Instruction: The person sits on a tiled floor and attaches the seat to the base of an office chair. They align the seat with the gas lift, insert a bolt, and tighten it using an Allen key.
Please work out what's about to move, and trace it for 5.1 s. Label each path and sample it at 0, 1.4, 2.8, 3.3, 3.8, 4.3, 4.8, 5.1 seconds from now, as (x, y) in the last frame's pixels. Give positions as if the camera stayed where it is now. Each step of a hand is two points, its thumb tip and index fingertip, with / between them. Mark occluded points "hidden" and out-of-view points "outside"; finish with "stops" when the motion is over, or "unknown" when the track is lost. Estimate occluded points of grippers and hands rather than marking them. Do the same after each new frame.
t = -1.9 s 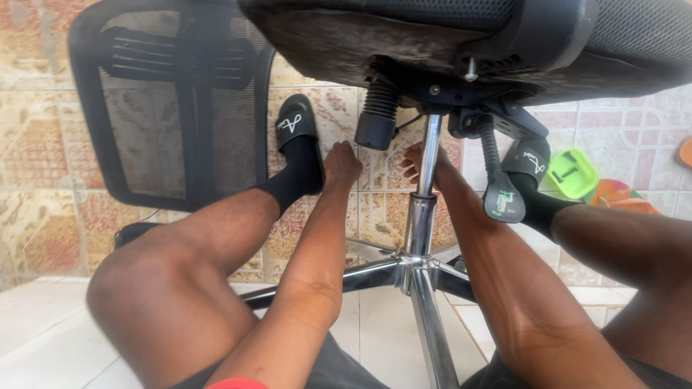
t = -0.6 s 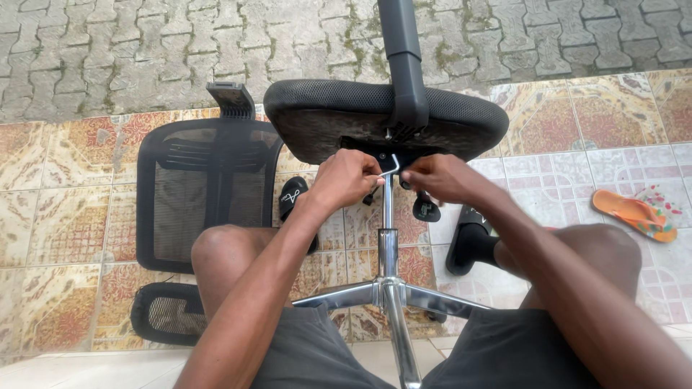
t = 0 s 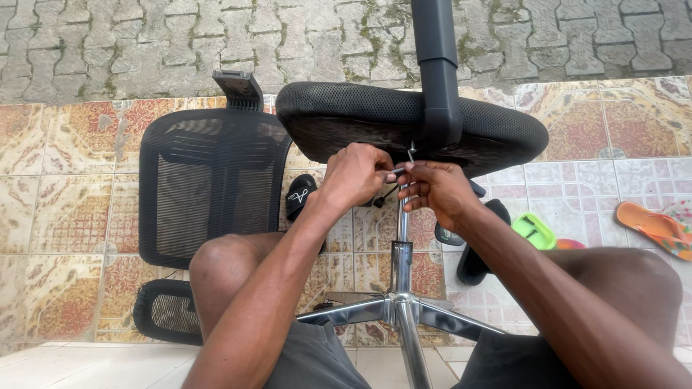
silver L-shaped Allen key: (398, 170) (409, 157) (414, 164) (412, 159) (403, 149) (415, 155) stops
left hand: (391, 175)/(387, 172) (402, 161)/(387, 170) (413, 145)/(407, 156) (411, 141)/(408, 157) (381, 136)/(408, 145) (410, 143)/(422, 151) (397, 143)/(395, 153) (404, 111)/(413, 106)
right hand: (411, 164)/(399, 172) (411, 159)/(405, 170) (413, 180)/(423, 159) (406, 153)/(391, 163) (412, 156)/(411, 153) (417, 164)/(417, 160) (422, 157)/(409, 155) (420, 148)/(412, 147)

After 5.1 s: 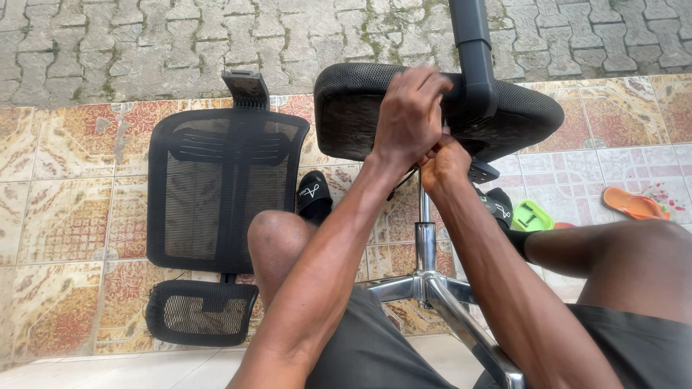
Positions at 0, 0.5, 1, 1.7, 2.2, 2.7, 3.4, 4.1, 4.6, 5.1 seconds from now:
silver L-shaped Allen key: (436, 135) (437, 131) (436, 132) (440, 131) (433, 129) (422, 136) (442, 142) (420, 138) (413, 136) (435, 134)
small silver bolt: (440, 125) (439, 124) (443, 122) (439, 120) (435, 119) (420, 124) (425, 124) (427, 125) (429, 123) (435, 121)
left hand: (440, 89)/(449, 83) (424, 100)/(441, 73) (428, 100)/(437, 79) (439, 98)/(442, 66) (416, 128)/(430, 143) (419, 128)/(430, 134) (434, 128)/(431, 137) (401, 130)/(403, 142) (404, 120)/(403, 123) (467, 138)/(445, 152)
right hand: (442, 131)/(435, 131) (435, 131)/(436, 130) (444, 125)/(432, 133) (442, 125)/(424, 123) (439, 132)/(429, 140) (454, 174)/(443, 161) (462, 147)/(465, 146) (418, 165)/(404, 136) (430, 129)/(419, 136) (466, 143)/(453, 143)

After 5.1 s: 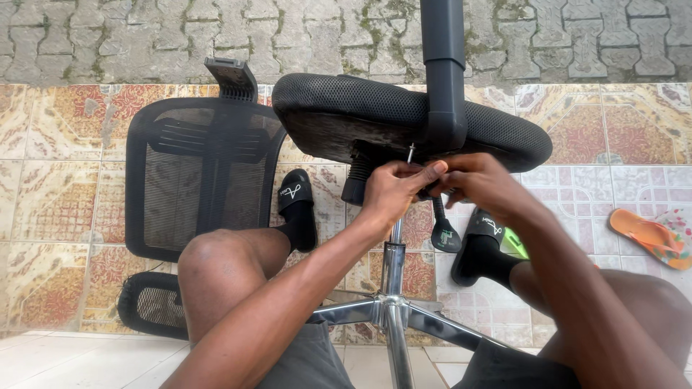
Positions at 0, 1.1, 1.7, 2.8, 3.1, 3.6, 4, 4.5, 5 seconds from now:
silver L-shaped Allen key: (411, 161) (409, 160) (405, 162) (419, 166) (409, 161) (410, 159) (421, 166) (405, 163) (432, 169)
left hand: (441, 172)/(421, 182) (397, 157)/(402, 151) (412, 167)/(403, 170) (439, 170)/(409, 172) (415, 172)/(400, 171) (395, 150)/(399, 138) (437, 165)/(406, 167) (398, 172)/(405, 165) (442, 175)/(435, 165)
right hand: (444, 175)/(432, 172) (454, 162)/(449, 160) (460, 174)/(464, 163) (446, 165)/(448, 163) (438, 175)/(438, 174) (443, 169)/(443, 165) (453, 158)/(442, 173) (453, 172)/(457, 169) (449, 176)/(446, 182)

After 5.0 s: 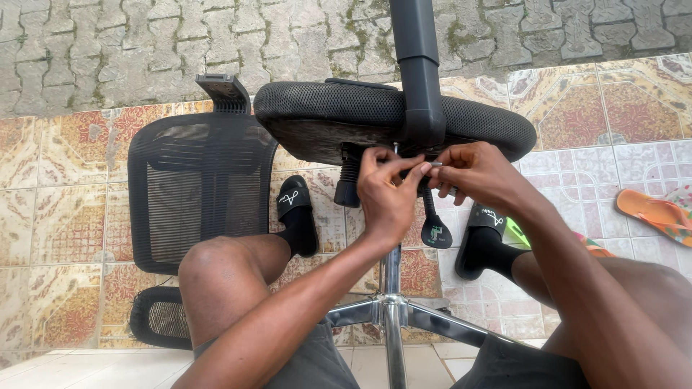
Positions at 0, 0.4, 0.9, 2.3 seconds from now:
silver L-shaped Allen key: (416, 163) (396, 157) (389, 156) (414, 162)
left hand: (426, 168)/(418, 159) (401, 165)/(392, 181) (365, 157)/(367, 143) (429, 174)/(425, 166)

